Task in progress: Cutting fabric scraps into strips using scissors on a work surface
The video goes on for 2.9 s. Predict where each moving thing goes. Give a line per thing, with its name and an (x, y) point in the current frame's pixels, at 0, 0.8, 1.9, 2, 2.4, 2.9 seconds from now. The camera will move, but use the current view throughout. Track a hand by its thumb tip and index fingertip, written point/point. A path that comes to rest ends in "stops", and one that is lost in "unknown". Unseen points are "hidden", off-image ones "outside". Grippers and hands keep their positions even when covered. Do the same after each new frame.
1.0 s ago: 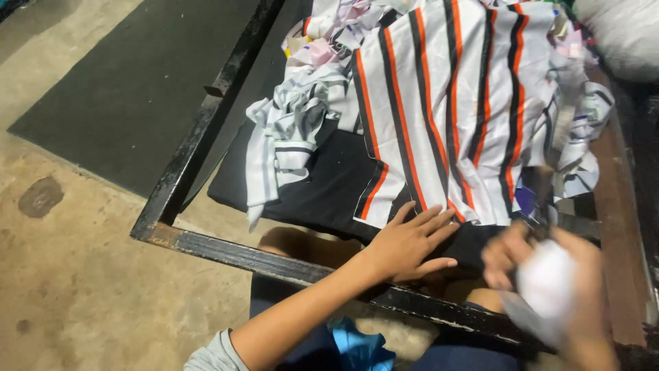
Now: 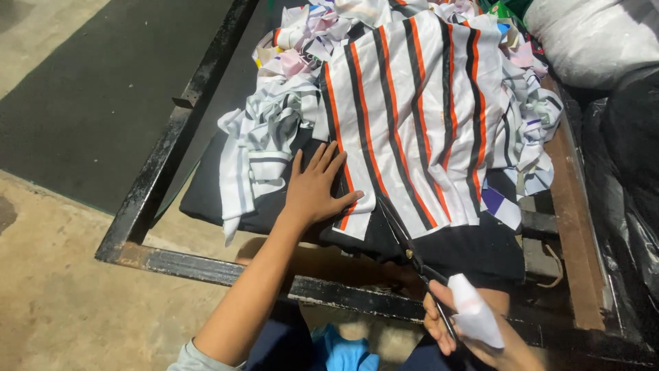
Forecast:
black scissors with white cloth on the handle: (416, 260) (403, 250) (395, 250) (394, 249) (394, 246) (391, 243)
right hand: (443, 306)/(432, 319) (394, 260)/(412, 293) (382, 256)/(404, 297) (382, 255)/(399, 296) (381, 255)/(398, 291) (378, 250)/(394, 281)

